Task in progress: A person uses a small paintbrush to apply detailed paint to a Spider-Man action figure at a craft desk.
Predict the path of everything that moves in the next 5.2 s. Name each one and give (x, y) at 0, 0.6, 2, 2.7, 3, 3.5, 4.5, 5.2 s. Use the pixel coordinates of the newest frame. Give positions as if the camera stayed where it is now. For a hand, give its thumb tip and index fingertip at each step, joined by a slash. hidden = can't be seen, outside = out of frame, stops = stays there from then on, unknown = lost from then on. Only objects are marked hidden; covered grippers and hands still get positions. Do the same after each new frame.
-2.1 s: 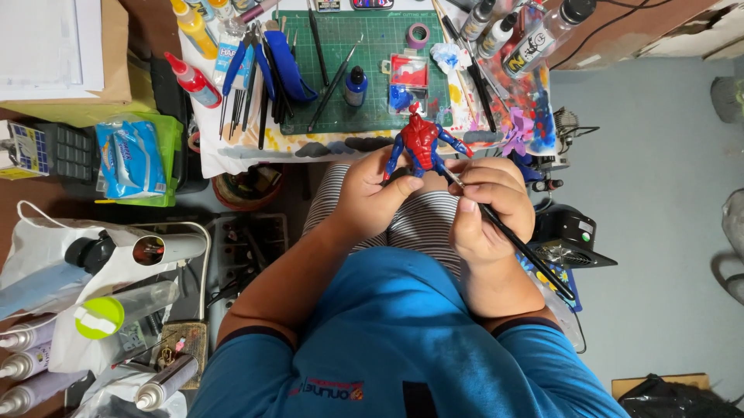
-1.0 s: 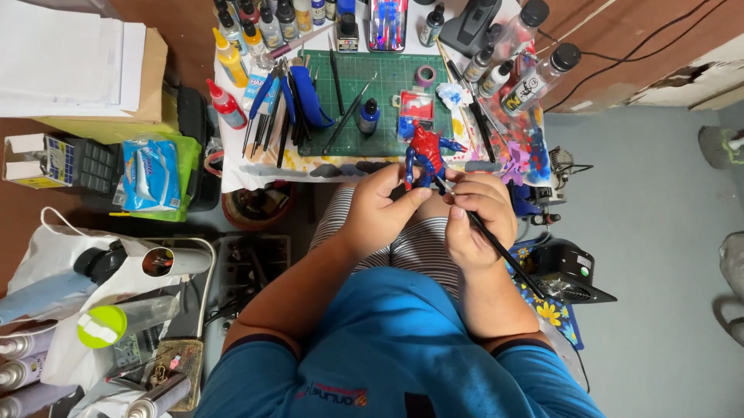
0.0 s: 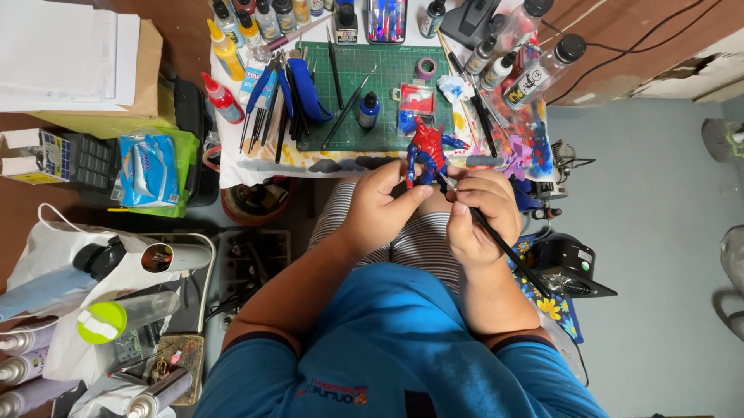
small red and blue Spider-Man figure: (428, 153) (426, 150) (368, 35) (381, 52) (381, 59) (360, 66) (364, 79) (370, 98)
black-handled fine paintbrush: (494, 235) (515, 232) (483, 233) stops
left hand: (434, 184)/(426, 172) (429, 178)/(423, 165) (356, 51)/(375, 42) (371, 65)/(394, 59) (371, 70)/(399, 68) (401, 107)/(394, 84) (362, 133)/(392, 115) (366, 136)/(396, 135)
right hand: (458, 199)/(459, 197) (478, 203)/(477, 198) (462, 223)/(461, 224) stops

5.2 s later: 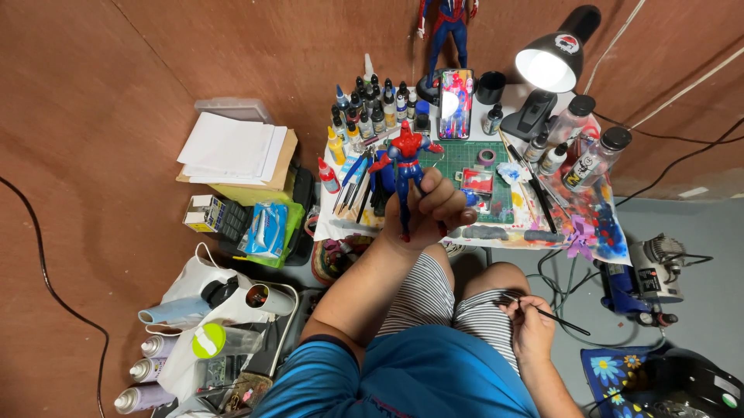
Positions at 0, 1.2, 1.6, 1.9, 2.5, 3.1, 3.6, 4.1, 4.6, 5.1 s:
small red and blue Spider-Man figure: (407, 166) (408, 151) (409, 151) (409, 151) (413, 153) (434, 147) (447, 153) (454, 154) (454, 157) (460, 165)
left hand: (404, 189)/(424, 190) (407, 180)/(424, 170) (402, 189)/(424, 172) (413, 179)/(426, 171) (420, 173)/(432, 173) (431, 168)/(441, 162) (448, 176)/(446, 166) (446, 177)/(452, 174) (446, 174)/(452, 176) (451, 186)/(455, 191)

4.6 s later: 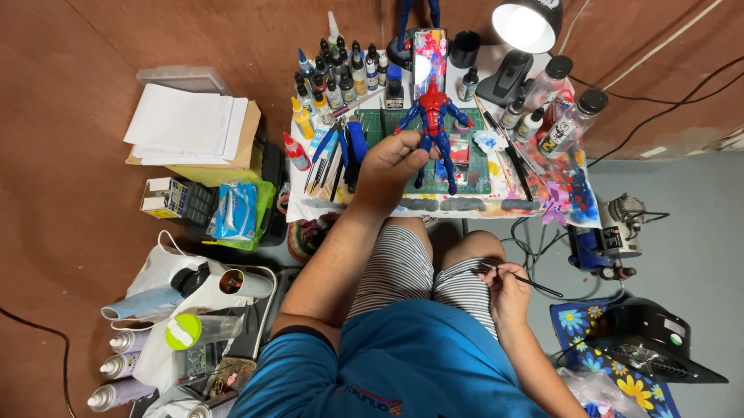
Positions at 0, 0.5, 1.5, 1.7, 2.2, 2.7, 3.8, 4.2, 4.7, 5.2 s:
small red and blue Spider-Man figure: (434, 127) (440, 136) (441, 133) (441, 133) (440, 133) (409, 165) (397, 183) (399, 181) (421, 181) (447, 190)
black-handled fine paintbrush: (522, 280) (521, 280) (522, 279) (522, 279) (523, 279) (549, 238) (481, 166) (493, 166) (537, 229) (530, 254)
left hand: (425, 146)/(432, 148) (431, 159)/(435, 164) (437, 162)/(442, 163) (435, 160)/(443, 162) (434, 160)/(442, 162) (410, 190)/(411, 186) (396, 206)/(397, 201) (397, 204)/(397, 201) (420, 203)/(419, 199) (441, 211)/(444, 208)
right hand: (501, 268)/(501, 266) (501, 268)/(501, 267) (500, 267)/(500, 266) (500, 267)/(500, 266) (501, 267)/(501, 267) (520, 223)/(521, 219) (459, 160)/(458, 160) (469, 161)/(465, 163) (505, 225)/(508, 219) (488, 230)/(493, 229)

